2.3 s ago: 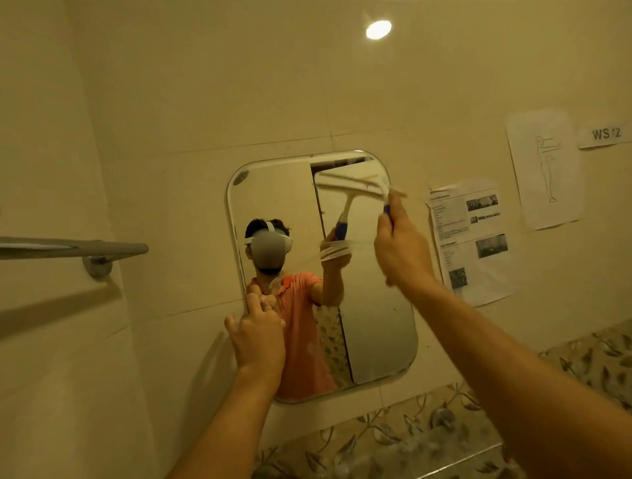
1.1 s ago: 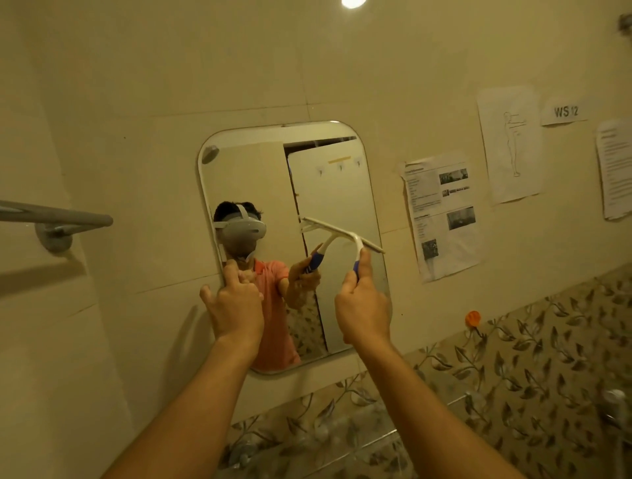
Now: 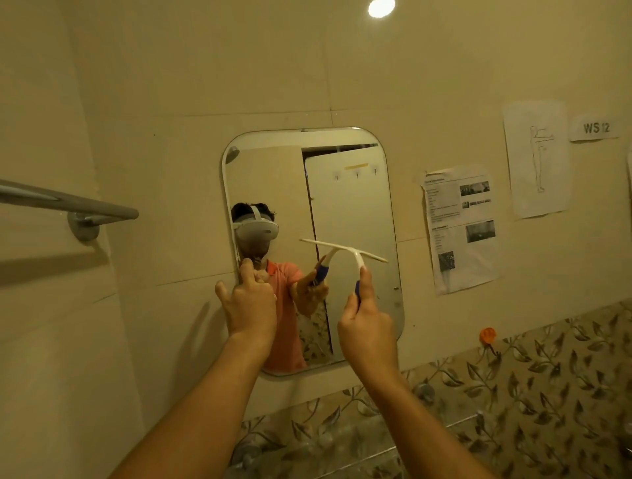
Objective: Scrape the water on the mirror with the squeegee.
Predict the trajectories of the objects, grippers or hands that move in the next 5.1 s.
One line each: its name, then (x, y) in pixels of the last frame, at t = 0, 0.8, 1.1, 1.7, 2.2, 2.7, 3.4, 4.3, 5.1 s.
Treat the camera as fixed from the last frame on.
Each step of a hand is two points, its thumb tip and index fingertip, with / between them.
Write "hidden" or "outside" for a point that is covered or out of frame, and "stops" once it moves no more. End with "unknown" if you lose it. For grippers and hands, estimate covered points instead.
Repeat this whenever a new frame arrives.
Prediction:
white and blue squeegee: (360, 264) (362, 144) (362, 194) (368, 267) (401, 255) (379, 312) (317, 165) (338, 279) (296, 197)
left hand: (269, 291)/(258, 278) (261, 295)/(254, 274) (269, 293)/(259, 278) (268, 294)/(258, 278) (267, 295)/(256, 278) (268, 294)/(257, 279) (268, 293)/(262, 286) (273, 306)/(255, 273) (271, 312)/(258, 285)
right hand: (350, 295)/(367, 263) (357, 158)/(367, 128) (354, 214)/(367, 183) (362, 291)/(371, 259) (393, 273)/(410, 251) (369, 336)/(387, 310) (315, 196)/(323, 156) (336, 315)/(346, 275) (303, 235)/(305, 193)

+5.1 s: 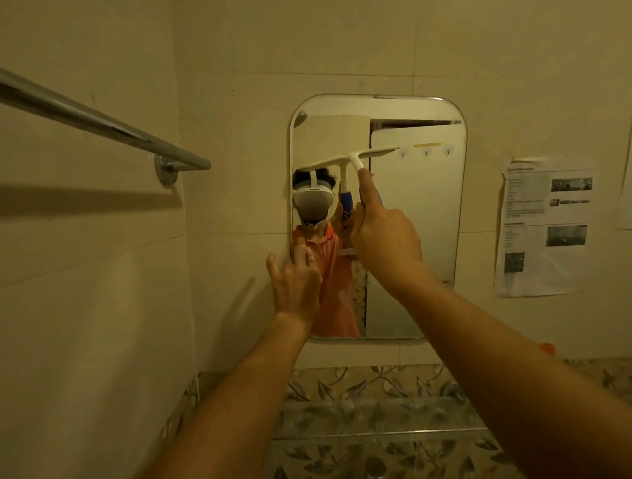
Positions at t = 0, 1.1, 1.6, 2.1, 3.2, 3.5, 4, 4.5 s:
white and blue squeegee: (359, 167) (331, 150) (333, 223) (347, 279) (368, 211) (378, 258) (389, 275) (433, 108)
left hand: (316, 279)/(307, 251) (315, 306)/(309, 275) (319, 309)/(307, 281) (316, 310)/(312, 289) (315, 316)/(306, 282) (313, 317)/(306, 284) (318, 248)/(313, 213) (313, 233)/(301, 213)
right hand: (360, 208)/(370, 164) (337, 191)/(340, 145) (345, 277)/(345, 222) (362, 333)/(360, 278) (369, 254)/(380, 211) (372, 301)/(388, 260) (383, 311)/(401, 271) (428, 125)/(439, 93)

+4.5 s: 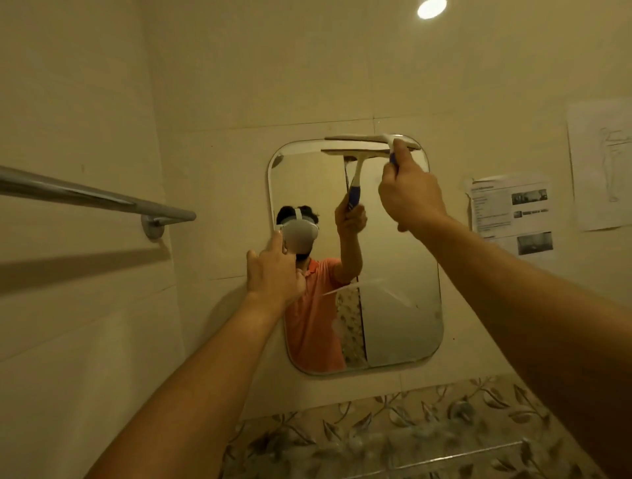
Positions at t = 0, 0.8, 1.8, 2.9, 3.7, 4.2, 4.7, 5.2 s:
white and blue squeegee: (393, 146) (373, 234) (425, 139) (406, 277) (380, 142) (369, 223) (373, 281) (334, 147)
left hand: (300, 269)/(287, 250) (292, 272)/(290, 239) (294, 270)/(291, 239) (290, 275)/(290, 237) (286, 277)/(288, 249) (293, 275)/(290, 238) (294, 284)/(283, 256) (295, 289)/(279, 253)
right hand: (390, 161)/(396, 134) (370, 262)/(378, 223) (422, 148)/(428, 125) (402, 300)/(410, 268) (377, 176)/(388, 132) (365, 259)/(379, 217) (370, 318)/(383, 277) (337, 180)/(343, 139)

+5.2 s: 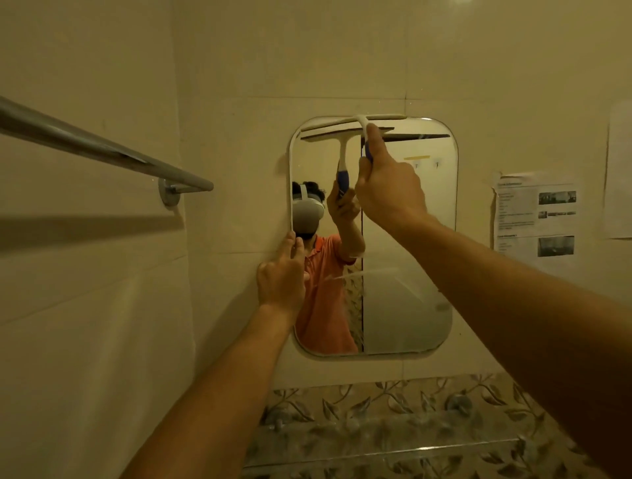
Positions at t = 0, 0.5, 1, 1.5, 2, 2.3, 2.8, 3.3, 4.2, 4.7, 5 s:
white and blue squeegee: (366, 126) (355, 169) (357, 243) (360, 274) (338, 128) (332, 156) (344, 250) (355, 296) (448, 127) (463, 200) (461, 255)
left hand: (308, 271)/(294, 233) (304, 269)/(294, 242) (299, 279)/(289, 259) (318, 308)/(292, 269) (315, 308)/(289, 266) (313, 307)/(288, 266) (271, 266)/(271, 236) (314, 242)/(308, 208) (315, 248)/(309, 218) (312, 248)/(305, 214) (314, 251)/(309, 209)
right hand: (365, 162)/(377, 118) (354, 212)/(365, 167) (360, 291)/(369, 243) (363, 327)/(372, 272) (340, 162)/(348, 119) (336, 198)/(344, 154) (356, 303)/(355, 252) (370, 353)/(372, 300) (450, 147)/(455, 113) (459, 223)/(472, 188) (454, 281)/(469, 249)

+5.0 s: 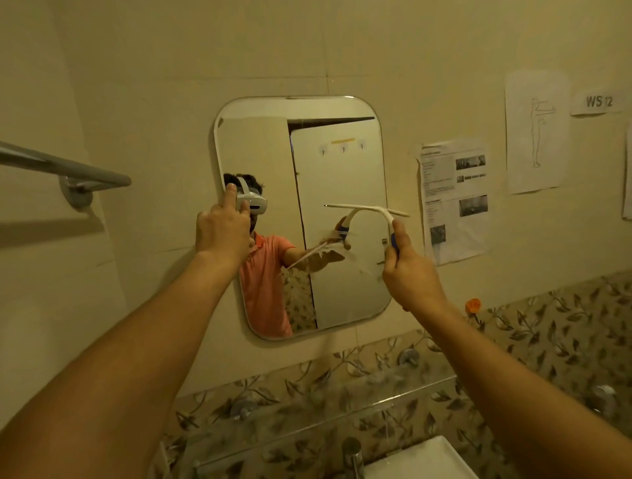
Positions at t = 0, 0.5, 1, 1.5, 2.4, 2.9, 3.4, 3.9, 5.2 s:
white and blue squeegee: (391, 222) (390, 277) (393, 260) (338, 185) (350, 296) (370, 164) (356, 296) (307, 247) (297, 269)
left hand: (254, 237)/(243, 194) (252, 235)/(243, 196) (248, 236)/(234, 197) (246, 234)/(241, 196) (248, 234)/(242, 198) (247, 232)/(241, 197) (250, 239)/(241, 204) (233, 226)/(236, 202) (239, 238)/(235, 200)
right hand: (388, 246)/(397, 215) (385, 311)/(398, 277) (388, 291)/(403, 259) (337, 218)/(349, 182) (350, 332)/(359, 294) (370, 176)/(377, 151) (352, 331)/(363, 295) (308, 284)/(315, 245) (298, 302)/(307, 263)

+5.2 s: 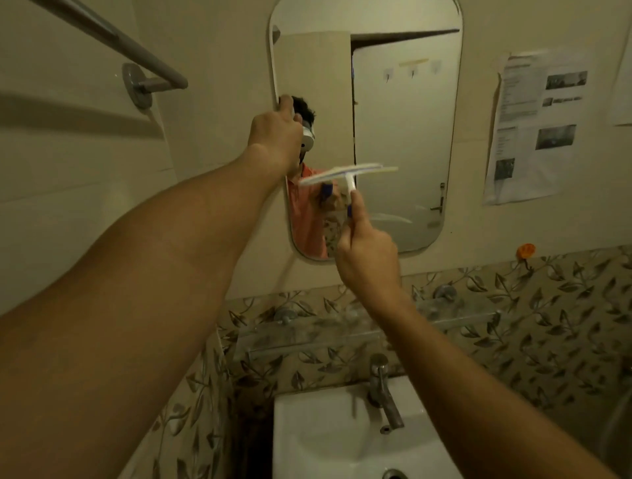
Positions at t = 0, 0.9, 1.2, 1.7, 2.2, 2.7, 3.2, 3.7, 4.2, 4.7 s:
white and blue squeegee: (352, 186) (333, 238) (336, 240) (339, 241) (357, 277) (387, 297) (386, 202) (384, 266) (409, 278) (458, 179)
left hand: (291, 154)/(288, 111) (285, 152)/(289, 120) (285, 151)/(290, 121) (295, 157)/(295, 109) (300, 164)/(296, 107) (296, 165)/(292, 116) (297, 160)/(293, 112) (297, 161)/(292, 118) (295, 163)/(290, 124) (296, 161)/(292, 117)
right hand: (349, 219)/(362, 180) (336, 286)/(346, 242) (338, 278)/(349, 239) (344, 284)/(352, 243) (360, 313)/(369, 278) (390, 330)/(396, 295) (385, 238)/(399, 201) (384, 300)/(397, 267) (409, 313)/(419, 279) (452, 204)/(464, 174)

